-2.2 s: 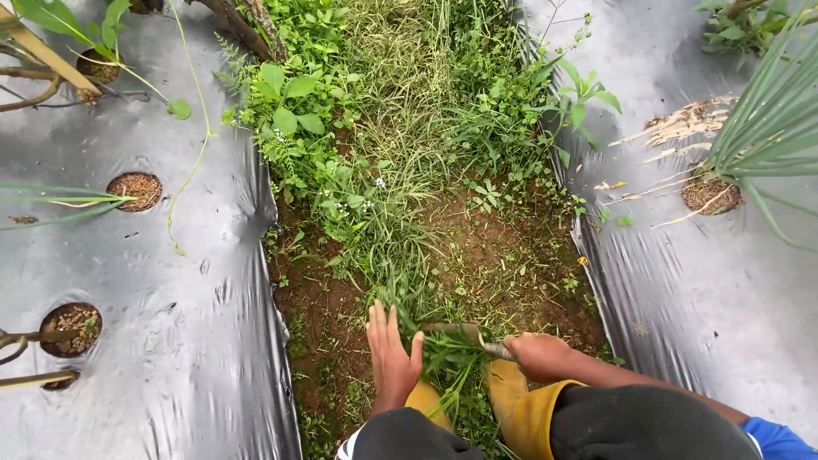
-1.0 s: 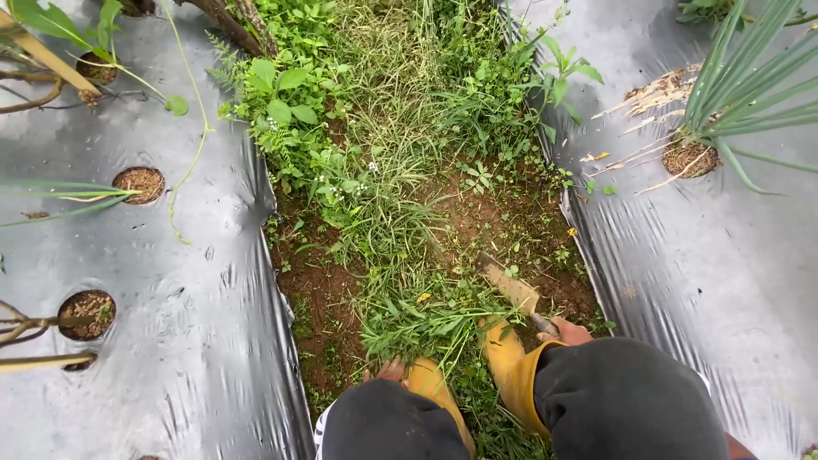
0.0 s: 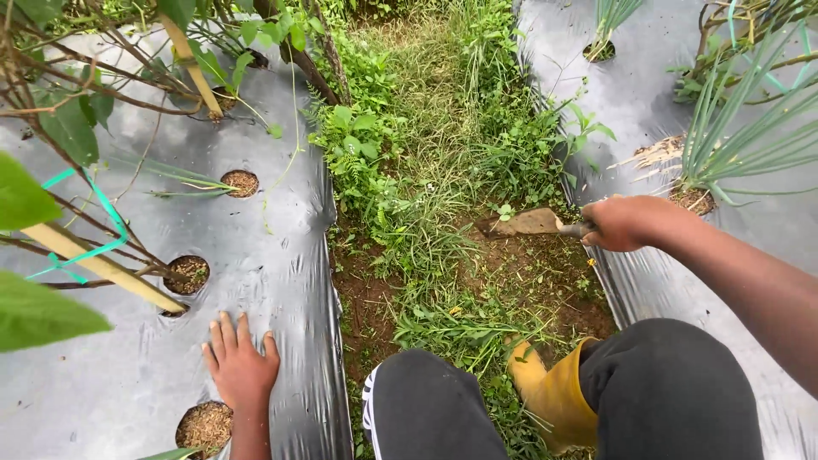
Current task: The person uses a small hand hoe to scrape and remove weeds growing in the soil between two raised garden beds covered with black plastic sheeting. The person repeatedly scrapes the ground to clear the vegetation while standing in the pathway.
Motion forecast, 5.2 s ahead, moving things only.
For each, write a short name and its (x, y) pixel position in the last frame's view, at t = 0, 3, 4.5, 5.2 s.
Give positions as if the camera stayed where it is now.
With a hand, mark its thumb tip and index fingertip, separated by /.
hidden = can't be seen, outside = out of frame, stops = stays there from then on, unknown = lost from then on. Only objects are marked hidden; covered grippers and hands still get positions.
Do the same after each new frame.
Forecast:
small hand hoe with flat metal blade: (539, 224) (479, 302) (461, 269) (466, 274)
left hand: (268, 337)/(241, 315) (273, 290)/(254, 273) (301, 282)/(266, 253) (298, 284)/(266, 255)
right hand: (583, 240)/(596, 237) (492, 338)/(499, 352) (465, 282)/(470, 293) (472, 290)/(480, 301)

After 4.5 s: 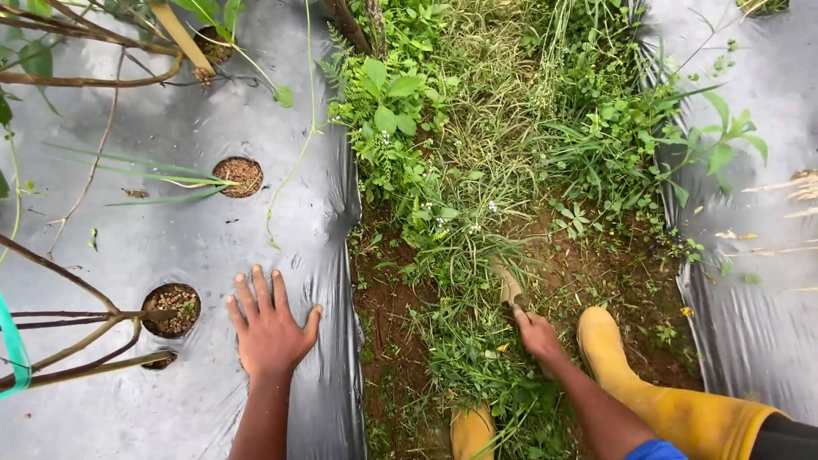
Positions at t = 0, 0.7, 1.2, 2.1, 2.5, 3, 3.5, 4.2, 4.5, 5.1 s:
small hand hoe with flat metal blade: (511, 289) (517, 294) (506, 309) (533, 266) (499, 272) (512, 257) (492, 282) (497, 260) (492, 259) (503, 288)
right hand: (516, 309)/(518, 318) (523, 320)/(529, 327) (515, 342)/(520, 350) (529, 293)/(519, 323) (500, 296)/(501, 309) (513, 285)/(508, 296) (496, 299)/(500, 308) (496, 285)/(503, 294) (490, 293)/(494, 310) (504, 323)/(518, 331)

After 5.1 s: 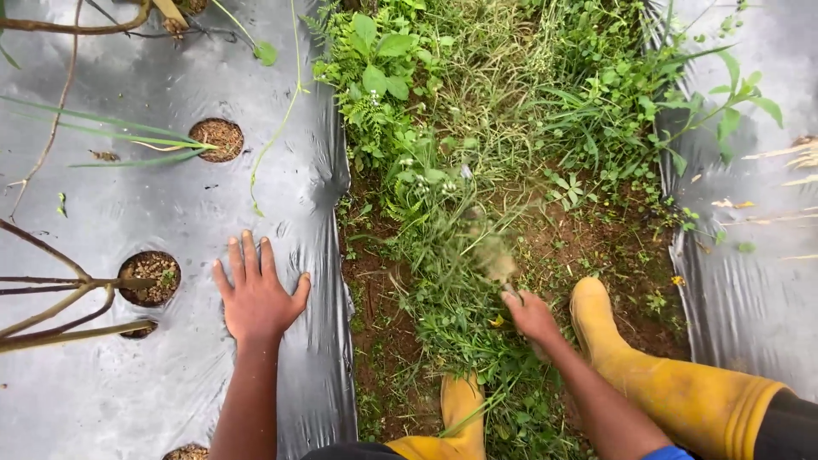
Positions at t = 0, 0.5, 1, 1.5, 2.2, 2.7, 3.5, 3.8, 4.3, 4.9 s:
small hand hoe with flat metal blade: (495, 259) (516, 312) (506, 303) (424, 307) (409, 255) (391, 256) (437, 270) (448, 265) (435, 265) (438, 267)
left hand: (304, 276)/(264, 239) (304, 272)/(269, 238) (225, 312)/(210, 279) (223, 310)/(204, 281) (217, 311)/(203, 287) stops
right hand: (495, 294)/(509, 302) (515, 356)/(514, 358) (510, 364)/(516, 369) (435, 355)/(439, 361) (414, 278)/(415, 299) (398, 288)/(400, 305) (441, 287)/(433, 306) (444, 294)/(444, 312) (442, 293)/(442, 312) (444, 302)/(440, 318)

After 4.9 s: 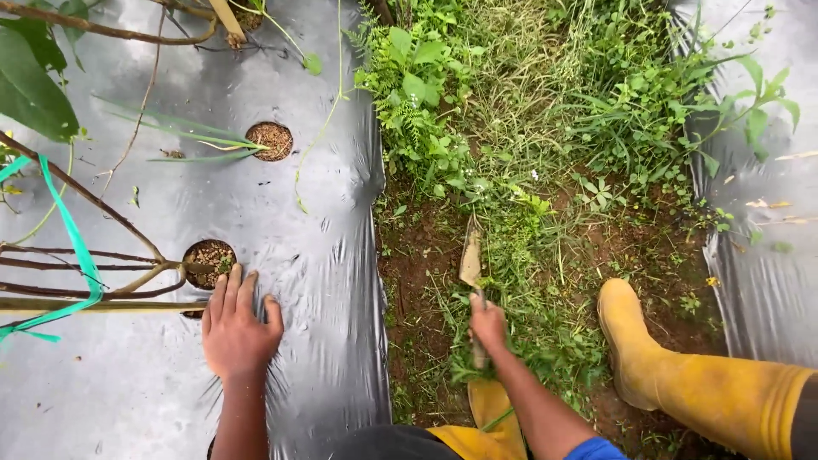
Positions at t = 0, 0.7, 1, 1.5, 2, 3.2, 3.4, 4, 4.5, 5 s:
small hand hoe with flat metal blade: (470, 264) (430, 268) (414, 264) (460, 269) (462, 276) (507, 285) (521, 253) (557, 205) (524, 259) (529, 234)
right hand: (476, 298)/(471, 314) (453, 299)/(458, 314) (436, 301)/(441, 314) (465, 298)/(461, 315) (462, 305)/(453, 322) (506, 324)/(504, 338) (522, 310)/(526, 309) (555, 253)/(552, 254) (558, 290)/(555, 295) (551, 279)/(549, 283)

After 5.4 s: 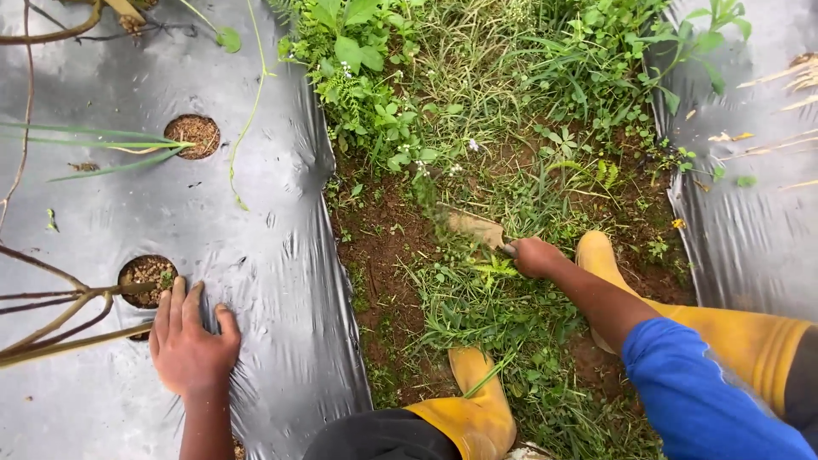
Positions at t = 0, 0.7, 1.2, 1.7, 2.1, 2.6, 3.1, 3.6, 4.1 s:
small hand hoe with flat metal blade: (483, 233) (497, 301) (518, 208) (502, 243) (494, 243) (510, 299) (563, 355) (588, 298) (697, 217)
pile of cut green weeds: (496, 307) (498, 340) (494, 318) (494, 318) (494, 318) (493, 325) (530, 346) (519, 333) (497, 339)
right hand: (518, 262)/(514, 265) (551, 328)/(547, 337) (539, 257)/(543, 258) (531, 287)/(522, 277) (529, 274)/(527, 277) (552, 324)/(546, 329) (611, 388)/(596, 377) (656, 336)/(644, 333) (775, 268)/(786, 251)

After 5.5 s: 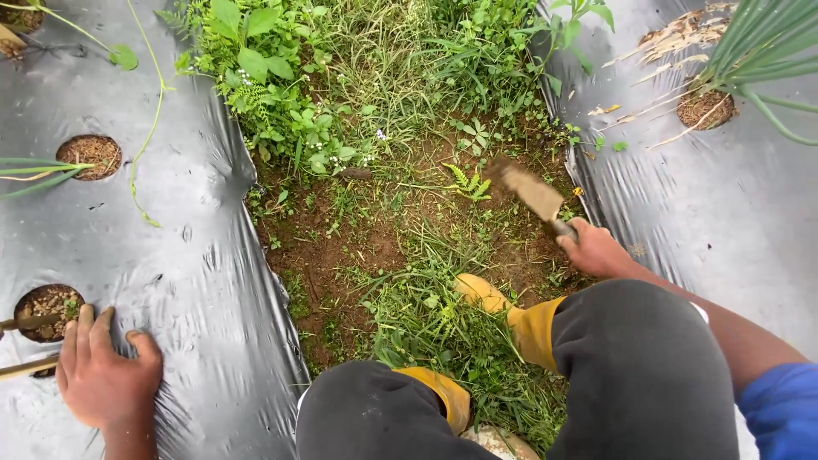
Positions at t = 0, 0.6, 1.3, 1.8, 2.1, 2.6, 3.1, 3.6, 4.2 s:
small hand hoe with flat metal blade: (539, 198) (458, 223) (437, 177) (406, 180) (408, 157) (411, 196) (439, 246) (467, 252) (501, 231)
right hand: (561, 239)/(565, 236) (501, 250)/(494, 256) (469, 204)/(469, 204) (434, 186)/(435, 191) (430, 179)/(432, 187) (442, 217)/(444, 225) (468, 260)/(472, 258) (494, 263)/(498, 264) (526, 254)/(531, 250)

